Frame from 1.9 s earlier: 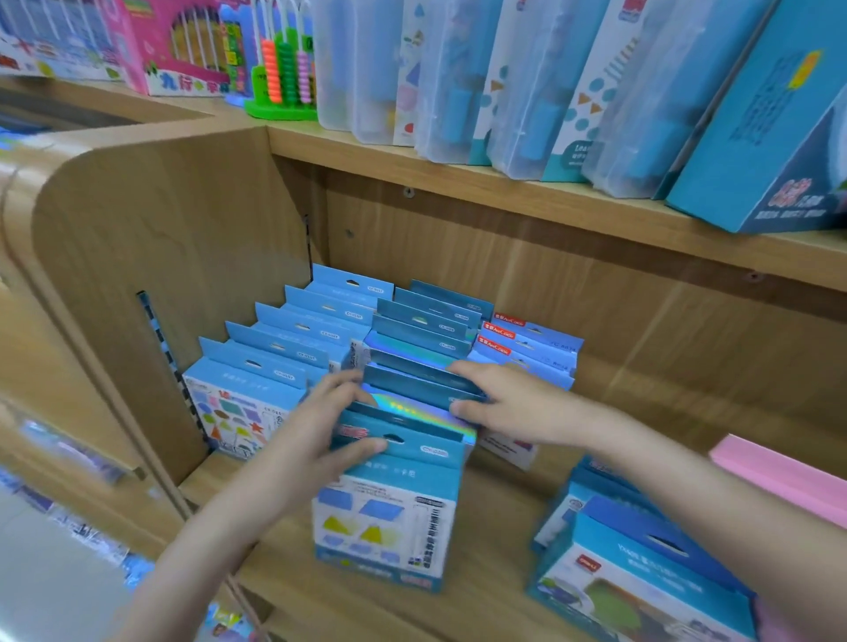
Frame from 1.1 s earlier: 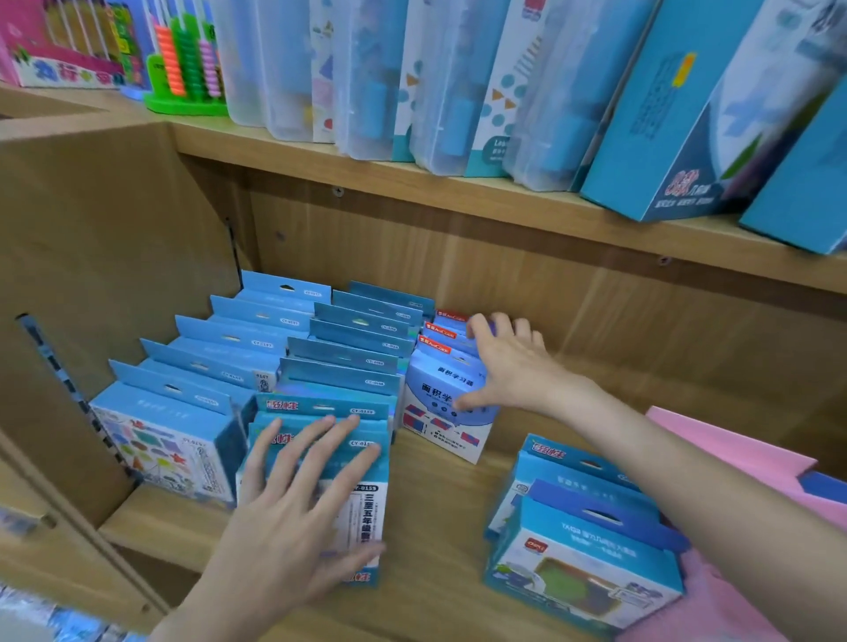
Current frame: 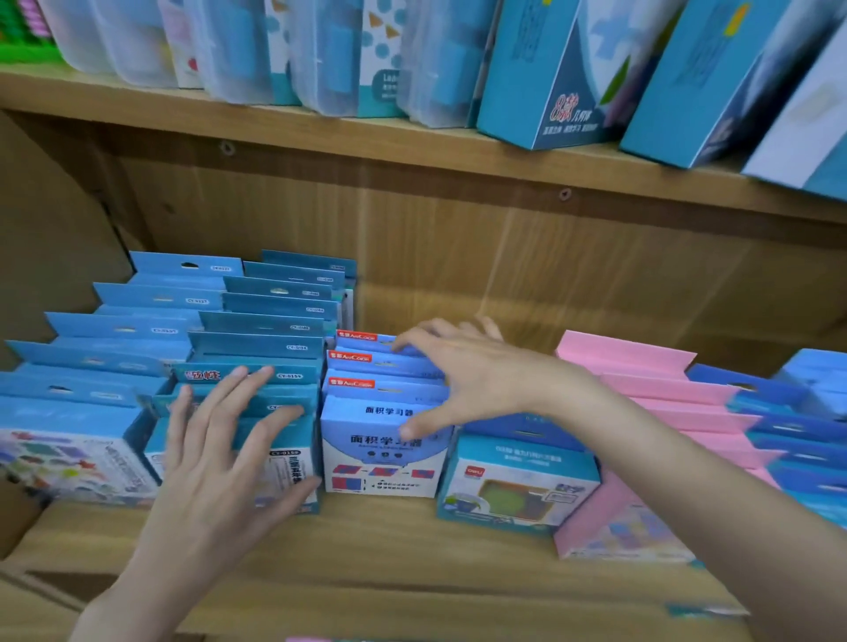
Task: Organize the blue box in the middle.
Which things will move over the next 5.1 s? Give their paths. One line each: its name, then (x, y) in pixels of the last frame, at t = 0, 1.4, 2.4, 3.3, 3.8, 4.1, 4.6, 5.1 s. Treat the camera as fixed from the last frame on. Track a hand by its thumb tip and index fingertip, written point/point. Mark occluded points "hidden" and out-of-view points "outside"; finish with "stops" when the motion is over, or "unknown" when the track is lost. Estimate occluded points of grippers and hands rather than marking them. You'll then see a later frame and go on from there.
row of teal shape-card boxes: (258, 390) (245, 403) stops
row of periwinkle boxes with red labels: (384, 424) (404, 408) (389, 428) (393, 441) (404, 454) (404, 447) (380, 441) (280, 456)
left hand: (323, 463)/(293, 406) (399, 496)/(390, 442) (358, 499)/(365, 458) (345, 502)/(354, 451) (355, 492)/(340, 435) (377, 488)/(351, 438) (303, 457)/(311, 407) (22, 478)/(48, 417)
right hand: (397, 437)/(390, 344) (425, 340)/(427, 320) (396, 347)/(392, 345) (397, 340)/(402, 342) (404, 342)/(408, 348) (376, 351)/(387, 356) (383, 295)/(402, 300) (198, 267)/(230, 235)

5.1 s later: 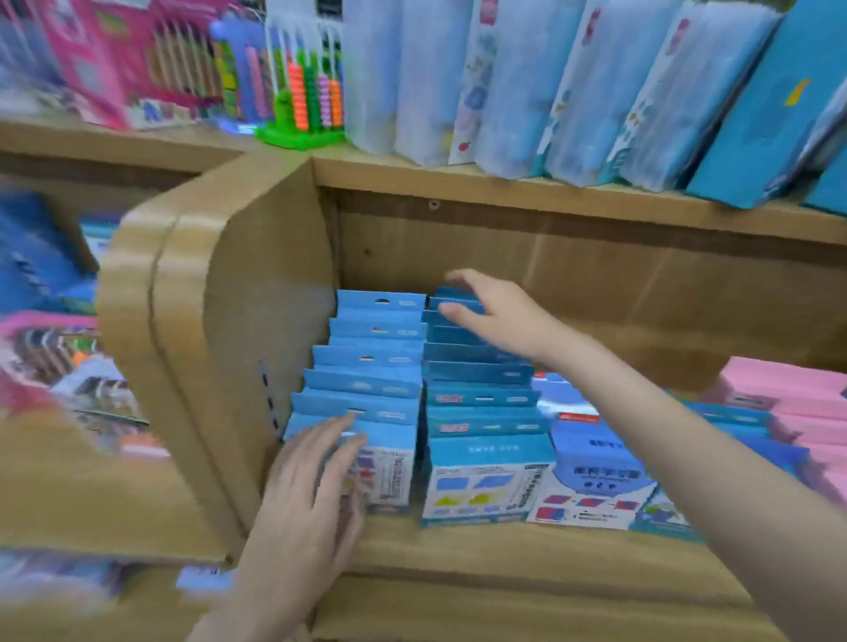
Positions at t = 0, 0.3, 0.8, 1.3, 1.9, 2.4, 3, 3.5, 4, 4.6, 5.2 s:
row of light blue shape-set boxes: (364, 404) (366, 401) (363, 407) (362, 398) (361, 393) (361, 388) (364, 405) (361, 405) (363, 411) (364, 428) (366, 439)
left hand: (352, 482)/(360, 432) (370, 485)/(364, 428) (368, 516)/(376, 439) (446, 503)/(429, 440) (446, 500)/(445, 442) (432, 488)/(426, 429) (378, 499)/(369, 425) (389, 516)/(368, 421) (376, 501)/(374, 425) (377, 507)/(372, 442) (327, 536)/(365, 456)
right hand: (440, 305)/(445, 276) (390, 308)/(401, 298) (379, 315)/(396, 322) (407, 291)/(402, 293) (467, 327)/(477, 326) (469, 320)/(479, 316) (364, 363)/(351, 332) (365, 350)/(354, 317) (365, 367)/(355, 336) (357, 370)/(337, 345) (354, 363)/(368, 360)

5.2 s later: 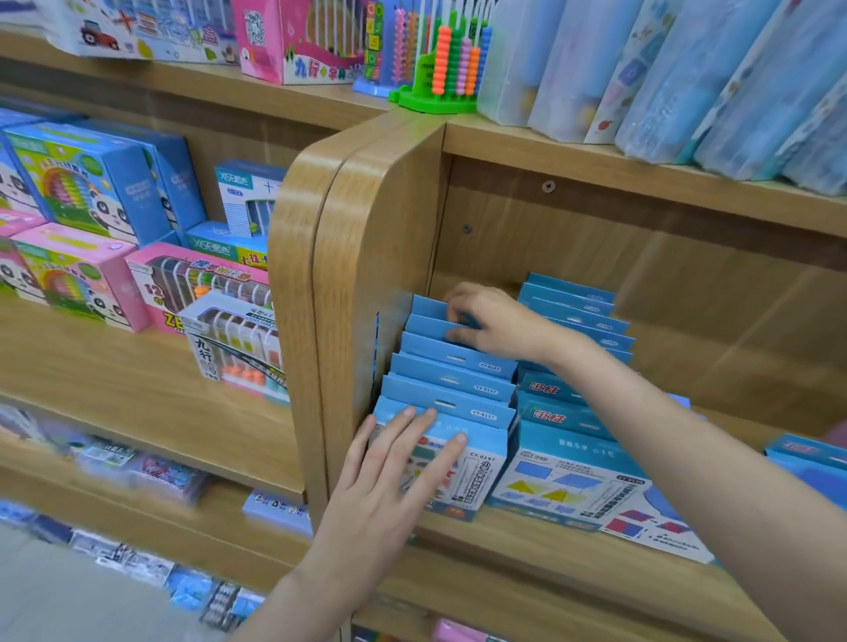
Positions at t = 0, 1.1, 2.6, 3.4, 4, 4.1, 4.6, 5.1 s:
row of teal shape-card boxes: (572, 430) (572, 430) (572, 430) (572, 430) (572, 430) (572, 430) (560, 413) (547, 431)
left hand: (397, 494)/(449, 425) (393, 480)/(439, 420) (397, 482)/(420, 425) (386, 496)/(439, 437) (392, 491)/(428, 431) (412, 491)/(447, 433) (527, 519)/(508, 396) (480, 523)/(491, 390)
right hand: (443, 335)/(459, 334) (470, 358)/(473, 354) (460, 319)/(457, 298) (455, 328)/(447, 334) (516, 304)/(499, 299) (546, 308)/(528, 304) (588, 493)/(566, 410) (579, 509)/(566, 427)

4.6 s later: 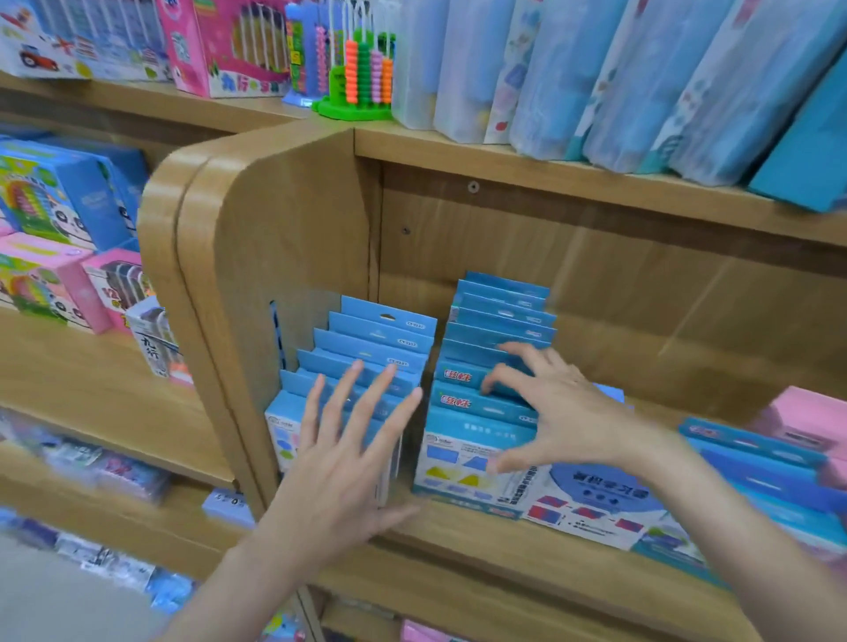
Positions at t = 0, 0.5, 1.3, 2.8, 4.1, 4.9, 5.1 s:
row of teal shape-card boxes: (483, 404) (473, 421) (462, 431) (475, 423) stops
left hand: (427, 501)/(412, 382) (395, 508)/(397, 377) (412, 486)/(390, 382) (444, 487)/(443, 390) (434, 484)/(432, 375) (424, 490)/(431, 384) (430, 478)/(430, 386)
right hand: (485, 475)/(477, 397) (477, 490)/(471, 412) (449, 500)/(449, 391) (486, 352)/(482, 342) (511, 320)/(506, 307) (495, 329)/(483, 317) (485, 304)/(486, 313)

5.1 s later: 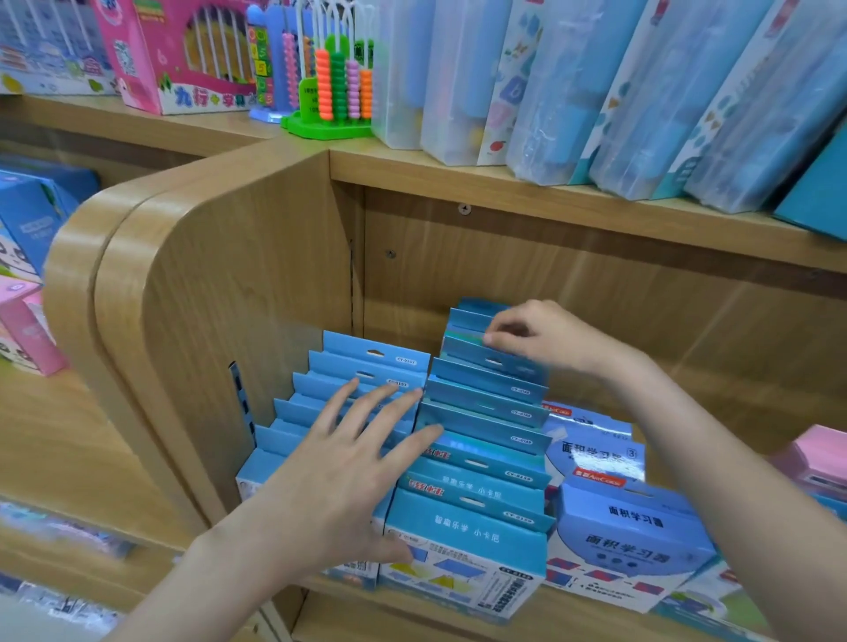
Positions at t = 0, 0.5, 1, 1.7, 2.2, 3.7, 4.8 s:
right hand: (481, 338)/(483, 346) (489, 338)/(495, 339) (489, 348)/(494, 351) (522, 317)/(492, 323) (530, 320)/(513, 315) (514, 349)/(507, 351) (540, 323)/(528, 325)

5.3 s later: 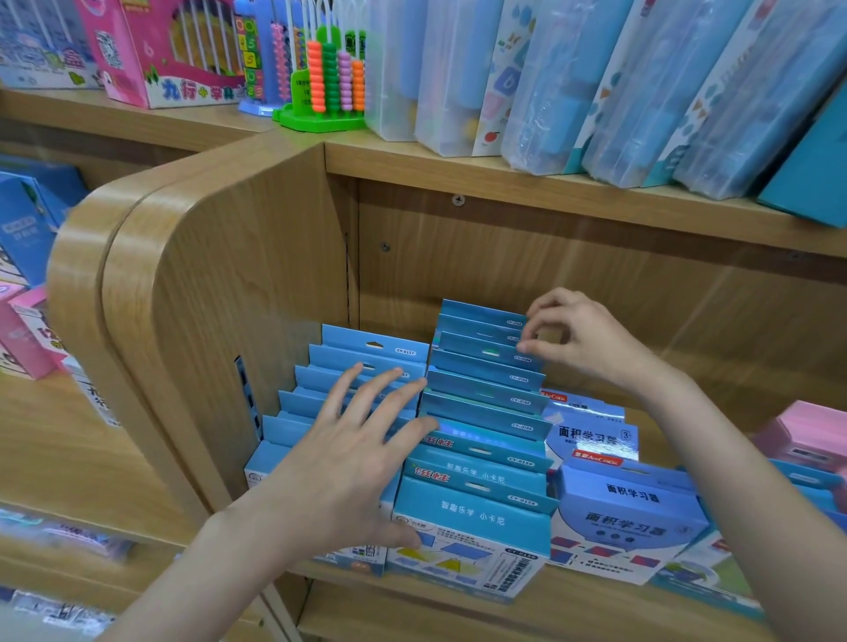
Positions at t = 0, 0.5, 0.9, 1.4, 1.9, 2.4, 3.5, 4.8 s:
row of teal shape-card boxes: (479, 457) (479, 453) (479, 452) (478, 452) (479, 452) (479, 453) (461, 486) (470, 493)
row of light blue shape-set boxes: (336, 421) (336, 421) (336, 421) (336, 421) (336, 421) (336, 421) (342, 456) (337, 458)
left hand: (433, 544)/(423, 435) (432, 543)/(423, 432) (433, 543)/(424, 432) (433, 544)/(426, 431) (433, 544)/(426, 429) (431, 545)/(428, 425) (373, 537)/(386, 436) (399, 538)/(396, 441)
right hand: (516, 348)/(521, 343) (515, 359)/(516, 355) (512, 360)/(513, 354) (519, 326)/(516, 342) (513, 330)/(510, 347) (543, 352)/(532, 350) (456, 571)/(460, 462) (478, 562)/(483, 452)

